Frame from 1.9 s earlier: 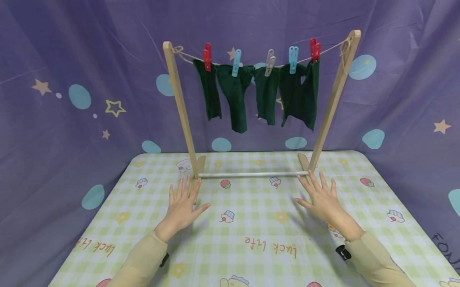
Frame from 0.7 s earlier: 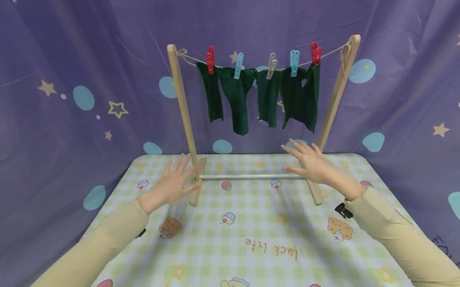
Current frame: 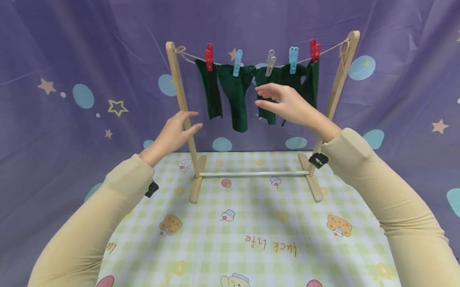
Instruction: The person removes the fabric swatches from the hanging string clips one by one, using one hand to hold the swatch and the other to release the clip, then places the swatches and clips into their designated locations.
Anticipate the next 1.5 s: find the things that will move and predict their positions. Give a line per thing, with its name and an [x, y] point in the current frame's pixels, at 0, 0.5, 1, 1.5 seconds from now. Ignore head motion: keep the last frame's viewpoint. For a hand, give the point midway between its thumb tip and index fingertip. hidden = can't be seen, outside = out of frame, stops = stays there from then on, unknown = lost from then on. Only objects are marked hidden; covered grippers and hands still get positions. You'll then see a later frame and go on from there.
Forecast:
left hand: [195, 120] [198, 108] [200, 104] [203, 103]
right hand: [251, 96] [226, 72] [215, 59] [209, 54]

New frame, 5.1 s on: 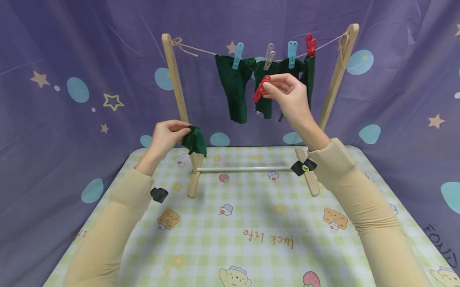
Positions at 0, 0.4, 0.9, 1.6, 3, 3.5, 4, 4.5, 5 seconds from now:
narrow dark green fabric swatch: [195, 140] [184, 155] [173, 171] [170, 181] [161, 210] stops
red clothespin: [261, 89] [283, 118] [294, 152] [297, 181] [303, 199] stops
left hand: [186, 127] [174, 139] [161, 158] [156, 172] [145, 213] [145, 217] [142, 206] [157, 180] [182, 156]
right hand: [260, 82] [281, 110] [295, 149] [298, 181] [304, 202] [303, 201] [303, 197] [298, 169] [281, 139]

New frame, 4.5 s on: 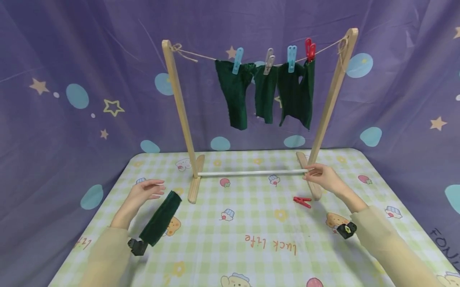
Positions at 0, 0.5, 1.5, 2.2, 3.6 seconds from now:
left hand: [157, 185] [182, 161] [210, 126] [219, 108] [225, 117]
right hand: [299, 172] [282, 143] [254, 87] [245, 54] [235, 55]

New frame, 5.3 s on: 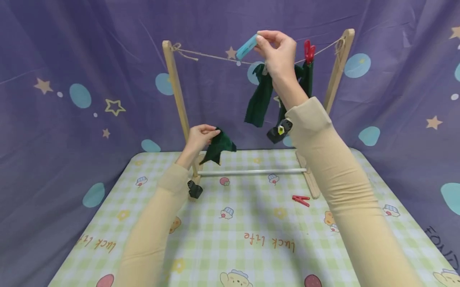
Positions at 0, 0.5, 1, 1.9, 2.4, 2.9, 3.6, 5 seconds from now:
tapered dark green fabric swatch: [218, 146] [214, 152] [213, 154] [193, 172] [182, 180] [178, 192] [174, 213] [172, 222]
light blue clothespin: [247, 48] [254, 72] [263, 101] [279, 147] [290, 167] [296, 184] [297, 202] [301, 206]
left hand: [214, 130] [209, 137] [203, 142] [183, 159] [173, 168] [168, 181] [162, 207] [153, 239]
right hand: [250, 37] [257, 61] [264, 93] [281, 142] [291, 162] [297, 180] [300, 198] [303, 208]

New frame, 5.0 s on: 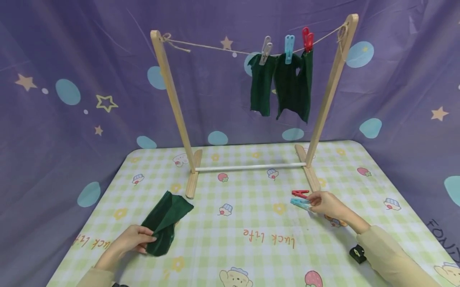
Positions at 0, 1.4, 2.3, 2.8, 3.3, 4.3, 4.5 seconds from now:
left hand: [150, 238] [172, 181] [215, 127] [234, 109] [241, 98] [247, 100] [245, 101]
right hand: [303, 204] [299, 156] [282, 91] [275, 58] [268, 44] [263, 42] [262, 44]

